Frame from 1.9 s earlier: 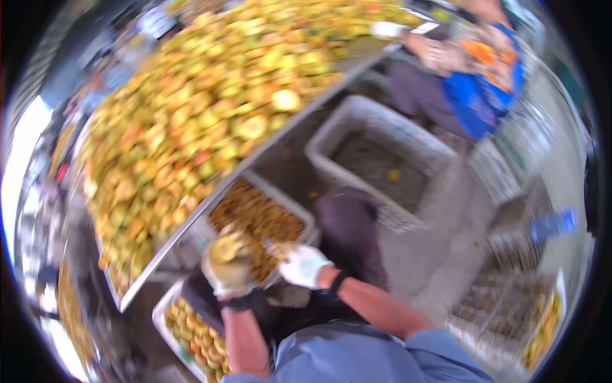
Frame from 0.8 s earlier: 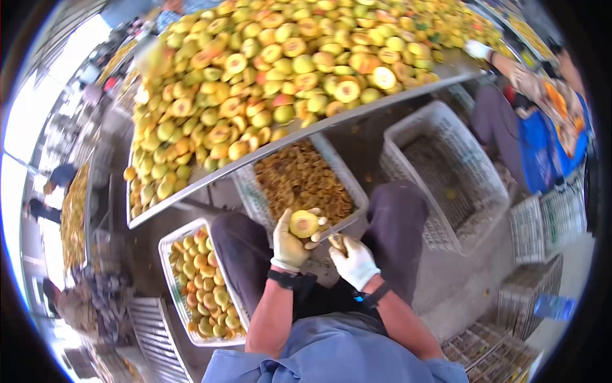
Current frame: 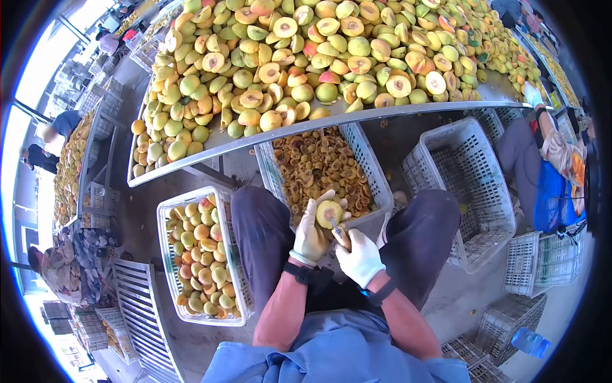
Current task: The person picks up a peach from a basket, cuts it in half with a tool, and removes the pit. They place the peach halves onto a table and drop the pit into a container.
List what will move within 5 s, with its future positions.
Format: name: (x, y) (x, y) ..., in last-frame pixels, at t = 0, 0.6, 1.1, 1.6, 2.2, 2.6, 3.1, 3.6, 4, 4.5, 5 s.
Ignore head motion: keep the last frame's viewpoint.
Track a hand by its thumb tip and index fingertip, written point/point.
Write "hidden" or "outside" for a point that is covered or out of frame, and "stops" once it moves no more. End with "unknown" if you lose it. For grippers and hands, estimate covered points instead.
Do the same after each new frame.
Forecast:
wooden-handled pitting knife: (339, 234) (342, 235) (339, 232) (339, 233) (341, 243) (335, 244) (340, 248) (338, 247) (337, 246) (336, 244) (350, 248)
yellow-green peach half: (329, 214) (330, 224) (331, 223) (331, 227) (332, 236) (329, 232) (338, 237) (337, 235) (335, 233) (340, 226) (353, 226)
left hand: (315, 204)/(333, 192) (312, 203)/(343, 211) (317, 206)/(347, 213) (322, 210)/(348, 214) (332, 219)/(349, 233) (324, 214)/(336, 219) (335, 222)/(347, 226) (331, 219)/(343, 222) (330, 218)/(345, 224) (316, 200)/(346, 209) unknown
right hand: (340, 245)/(348, 240) (348, 244)/(352, 237) (341, 244)/(347, 235) (341, 246)/(346, 234) (346, 256)/(348, 250) (336, 254)/(338, 248) (341, 260)/(342, 258) (334, 262)/(334, 262) (335, 261)/(334, 262) (331, 253)/(330, 257) unknown

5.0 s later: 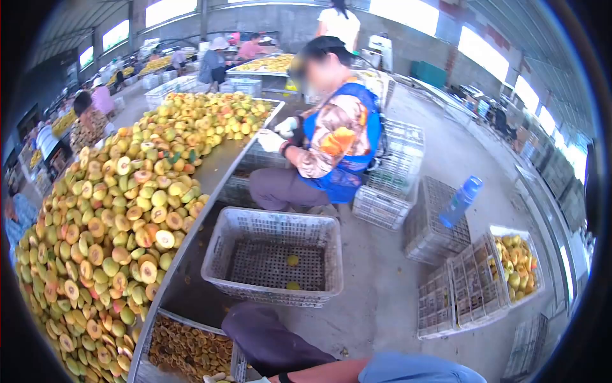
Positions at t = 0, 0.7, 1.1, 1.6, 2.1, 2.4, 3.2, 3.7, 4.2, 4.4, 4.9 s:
yellow-green peach half: outside (222, 375) hidden outside outside outside hidden hidden hidden hidden hidden

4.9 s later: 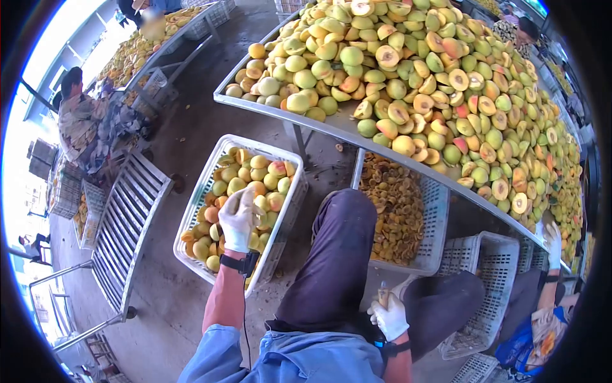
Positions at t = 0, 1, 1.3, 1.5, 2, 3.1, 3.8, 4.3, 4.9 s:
wooden-handled pitting knife: (383, 296) (394, 298) (405, 302) (407, 302) (456, 253) (413, 261) (409, 264) (418, 262) (410, 261)
orange peach half: (399, 113) (399, 113) (399, 113) (387, 117) (416, 192) (405, 241) (405, 249) (412, 247) (406, 249)
left hand: (253, 195)/(256, 191) (355, 144)/(354, 132) (389, 133)/(401, 128) (388, 122)/(393, 111) (421, 211)/(436, 186) (412, 228)/(432, 237) (415, 234)/(428, 247) (424, 223)/(436, 250) (418, 228)/(424, 254)
right hand: (374, 304)/(376, 300) (385, 305)/(386, 301) (395, 308)/(396, 303) (398, 308)/(399, 303) (440, 260)/(440, 257) (406, 272)/(414, 273) (406, 276)/(412, 273) (415, 275)/(422, 273) (407, 273)/(412, 270)

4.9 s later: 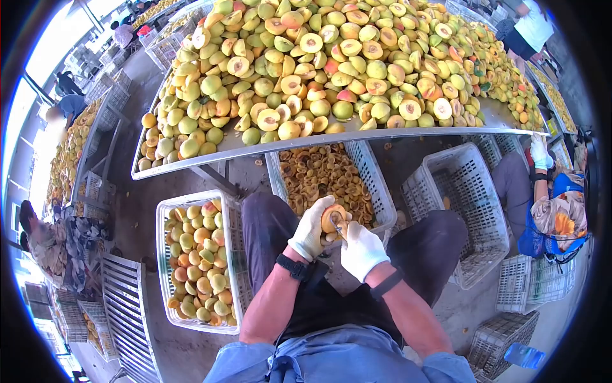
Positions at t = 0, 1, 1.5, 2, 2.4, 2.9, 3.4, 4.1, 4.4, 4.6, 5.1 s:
wooden-handled pitting knife: (341, 227) (335, 233) (338, 237) (339, 238) (345, 240) (338, 241) (336, 235) (345, 229) (339, 233) (340, 231) (345, 227)
orange peach half: (334, 218) (329, 220) (333, 225) (335, 222) (340, 234) (332, 225) (332, 219) (340, 214) (336, 216) (338, 215) (344, 213)
left hand: (325, 194)/(347, 214) (327, 201)/(341, 206) (338, 209)/(344, 213) (336, 206)/(345, 210) (349, 224)/(352, 225) (332, 205)/(339, 211) (327, 197)/(337, 204) (331, 188)/(352, 198) (335, 195)/(343, 203) (337, 195)/(345, 202) (344, 194)/(351, 200)
right hand: (344, 239)/(349, 234) (341, 245)/(342, 237) (341, 252)/(340, 245) (343, 251)/(342, 242) (350, 256)/(349, 251) (340, 253)/(342, 245) (336, 248)/(339, 244) (340, 246)/(337, 246) (335, 250)/(332, 247) (338, 248)/(337, 246) (343, 242)/(342, 240)

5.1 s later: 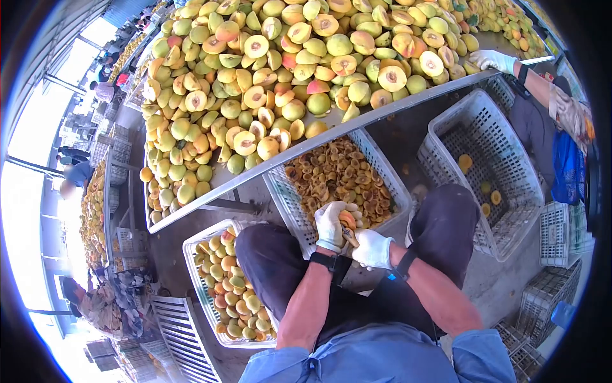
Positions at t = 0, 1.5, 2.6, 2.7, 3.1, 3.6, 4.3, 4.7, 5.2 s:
wooden-handled pitting knife: (350, 237) (357, 234) (366, 228) (367, 226) (368, 233) (367, 238) (372, 244) (374, 245) (377, 246)
orange peach half: (347, 220) hidden hidden hidden (327, 223) (212, 302) hidden hidden hidden
left hand: (339, 202)/(350, 206) (342, 210)/(337, 217) (350, 224)/(350, 215) (344, 211)/(340, 202) (324, 209)/(332, 209) (203, 294)/(208, 293) (243, 292)/(232, 288) (253, 286)/(243, 283) (219, 152)/(207, 137)
right hand: (351, 253)/(350, 250) (362, 246)/(363, 241) (375, 234)/(375, 231) (376, 234)/(376, 231) (371, 245)/(372, 242) (372, 244)/(369, 238) (381, 254)/(382, 249) stops

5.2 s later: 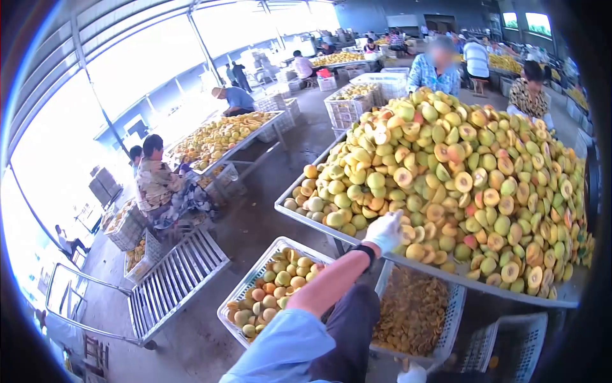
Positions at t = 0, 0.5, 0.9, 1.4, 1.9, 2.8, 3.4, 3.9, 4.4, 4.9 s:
wooden-handled pitting knife: (405, 365) (412, 355) (419, 345) (415, 347) (429, 345) (394, 359) (388, 356) (383, 354) stops
pale yellow peach half: hidden (405, 220) (412, 288) (405, 335) (403, 345) (392, 345) (383, 345) stops
left hand: (399, 230)/(399, 213) (409, 236)/(408, 226) (410, 280)/(413, 280) (400, 323)/(418, 323) (400, 348)/(407, 342) (387, 334)/(405, 333) (383, 331)/(400, 339) (381, 331)/(397, 337) stops
right hand: (403, 369)/(406, 365) (403, 370)/(407, 366) (411, 350)/(412, 349) (404, 353)/(406, 351) (416, 351)/(415, 350) (387, 364)/(394, 367) unknown

